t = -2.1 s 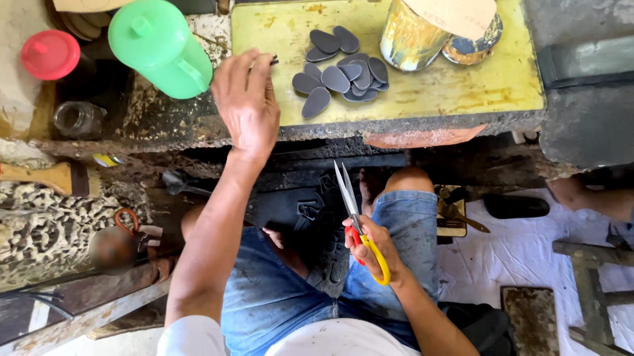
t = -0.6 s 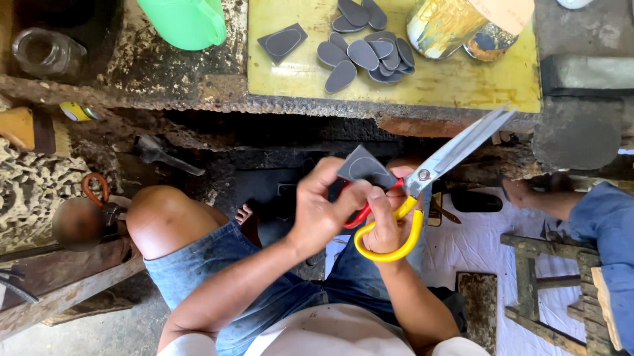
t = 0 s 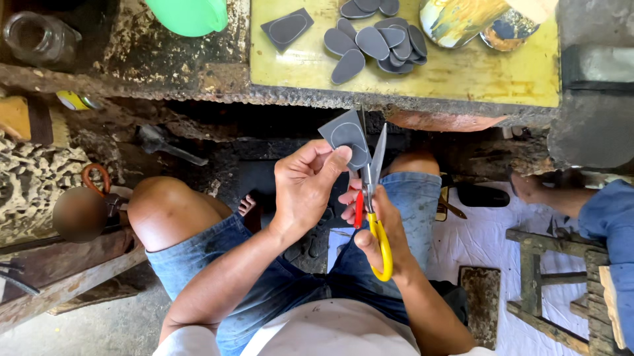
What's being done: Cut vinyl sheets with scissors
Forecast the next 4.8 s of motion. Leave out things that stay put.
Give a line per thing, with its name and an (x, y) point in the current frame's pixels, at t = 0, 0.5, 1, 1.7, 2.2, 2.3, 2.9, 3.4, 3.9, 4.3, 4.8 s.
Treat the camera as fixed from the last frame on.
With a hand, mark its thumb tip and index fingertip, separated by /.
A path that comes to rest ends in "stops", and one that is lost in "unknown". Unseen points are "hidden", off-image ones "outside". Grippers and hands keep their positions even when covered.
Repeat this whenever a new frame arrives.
grey vinyl piece with oval outline: (347, 138) (345, 140) (344, 144) (345, 148) (348, 151) stops
left hand: (344, 155)/(346, 150) (341, 158)/(343, 155) (345, 155)/(347, 160) (343, 158)/(345, 164) (345, 162)/(347, 165) (348, 163)/(349, 165) (349, 162)/(349, 171) (354, 160)/(358, 172) (345, 161)/(351, 170) stops
right hand: (358, 240)/(353, 185) (357, 237)/(349, 190) (355, 240)/(345, 195) (357, 238)/(345, 199) (361, 236)/(345, 201) (358, 237)/(345, 201) (360, 231)/(346, 197) (357, 232)/(345, 204) (350, 228)/(345, 204) (351, 227)/(341, 184) (354, 229)/(343, 203)

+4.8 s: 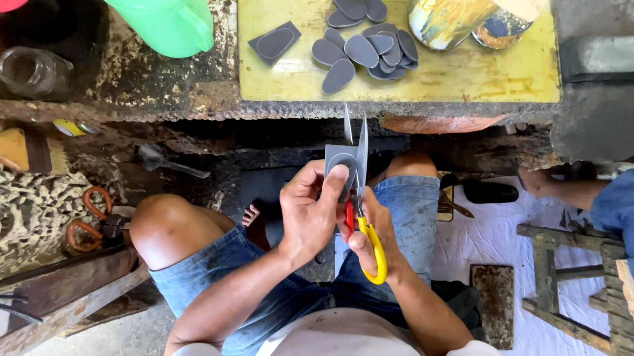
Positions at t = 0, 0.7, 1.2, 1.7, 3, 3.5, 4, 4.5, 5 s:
left hand: (344, 171)/(348, 180) (354, 176)/(356, 201) (358, 177)/(361, 193) (344, 174)/(339, 191) (342, 172)/(347, 187) (356, 173)/(355, 194) (347, 174)/(353, 189) (346, 172)/(345, 185) (355, 174)/(355, 187)
right hand: (352, 243)/(342, 214) (363, 249)/(345, 212) (361, 249)/(345, 209) (369, 253)/(346, 213) (358, 247)/(342, 213) (365, 243)/(344, 206) (359, 247)/(344, 213) (365, 248)/(344, 210) (366, 248)/(343, 205)

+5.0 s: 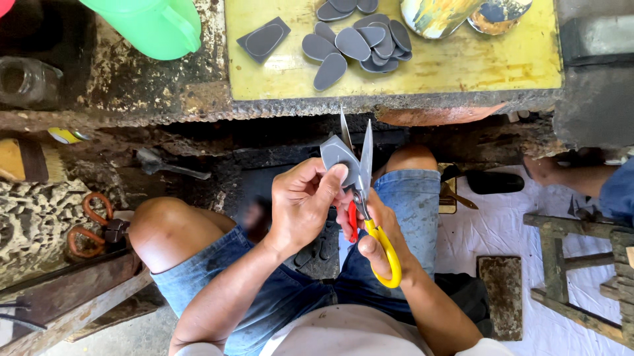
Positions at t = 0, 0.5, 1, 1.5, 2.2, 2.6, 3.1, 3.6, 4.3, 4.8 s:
grey vinyl piece with oval outline: (340, 160) (340, 160) (341, 164) (339, 166) (340, 171) (344, 173) stops
left hand: (349, 171)/(350, 185) (338, 168)/(340, 172) (340, 170)/(342, 173) (336, 168)/(339, 169) (339, 171)/(341, 177) (352, 176)/(354, 180) (352, 178)/(352, 183) (367, 184)/(365, 192) (367, 188)/(366, 196) (361, 183)/(364, 196)
right hand: (362, 246)/(340, 202) (361, 249)/(340, 214) (360, 250)/(341, 209) (355, 252)/(340, 216) (355, 250)/(340, 217) (355, 245)/(339, 207) (357, 244)/(342, 212) (366, 247)/(348, 206) (370, 245)/(351, 207) (367, 243)/(352, 200)

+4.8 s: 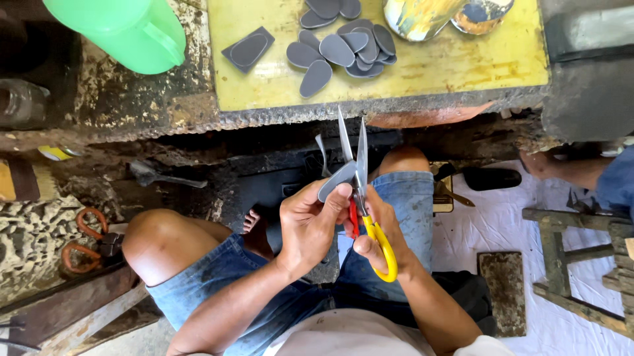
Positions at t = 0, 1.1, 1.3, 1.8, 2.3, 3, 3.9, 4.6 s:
scissors with red and yellow handles: (360, 198) (354, 199) (354, 201) (354, 206) (377, 207) (374, 209) (412, 190) (339, 208)
grey vinyl piece with oval outline: (337, 180) (325, 176) (321, 174) (319, 169) (323, 160) (340, 45) stops
grey vinyl piece with oval outline: (248, 49) (248, 49) (248, 49) (248, 49) (248, 49) (259, 49) (365, 186) (309, 163)
left hand: (350, 189)/(353, 201) (341, 177)/(343, 196) (328, 176)/(330, 188) (326, 173)/(328, 185) (326, 163)/(334, 173) (263, 53)/(237, 40) (362, 197)/(352, 179) (314, 173)/(316, 173)
right hand: (358, 248)/(343, 205) (358, 250)/(338, 206) (357, 250)/(338, 208) (358, 252)/(338, 215) (381, 248)/(357, 216) (362, 242)/(361, 213) (370, 208)/(391, 185) (332, 258)/(326, 202)

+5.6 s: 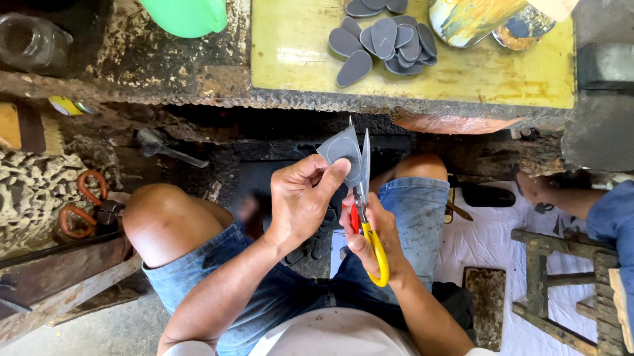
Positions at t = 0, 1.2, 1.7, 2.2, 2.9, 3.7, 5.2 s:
grey vinyl piece with oval outline: (342, 154) (344, 160) (353, 167) (352, 162) (353, 165) (359, 166) (348, 163)
left hand: (340, 168)/(339, 177) (341, 170)/(343, 179) (362, 179)/(362, 191) (355, 172)/(362, 180) (345, 164)/(354, 177) (356, 166)/(359, 190) (364, 170)/(365, 177)
right hand: (348, 241)/(344, 206) (358, 239)/(344, 209) (364, 242)/(347, 207) (359, 237)/(347, 214) (357, 239)/(344, 212) (366, 237)/(347, 203) (363, 239)/(345, 209)

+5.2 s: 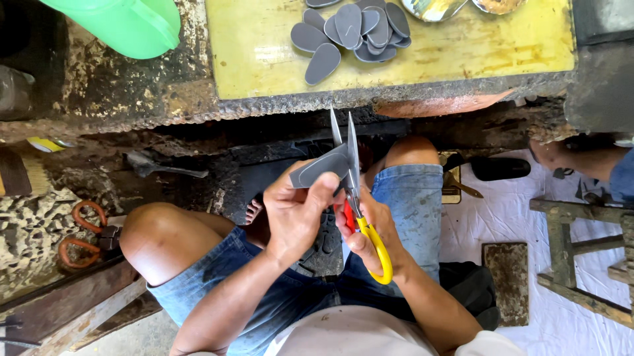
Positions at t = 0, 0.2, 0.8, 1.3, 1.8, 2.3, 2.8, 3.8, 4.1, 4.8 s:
scissors with red and yellow handles: (355, 199) (354, 201) (356, 195) (373, 187) (354, 196) (352, 196) (353, 201) (352, 201) (352, 201) (351, 206)
grey vinyl piece with oval outline: (320, 170) (318, 170) (320, 164) (348, 154) (323, 164) (323, 168) (319, 161) (327, 161) stops
left hand: (341, 173)/(344, 180) (333, 172)/(340, 187) (334, 175)/(336, 174) (334, 179)/(329, 176) (338, 175)/(337, 183) (342, 175)/(344, 185) (335, 171)/(332, 177) (333, 171)/(336, 175) (333, 172)/(336, 177) (330, 178)/(332, 179)
right hand: (350, 244)/(334, 211) (346, 244)/(336, 214) (351, 243)/(335, 207) (373, 232)/(352, 191) (346, 242)/(336, 213) (347, 243)/(333, 200) (353, 248)/(337, 208) (351, 248)/(334, 203) (355, 248)/(334, 205) (348, 247)/(336, 217)

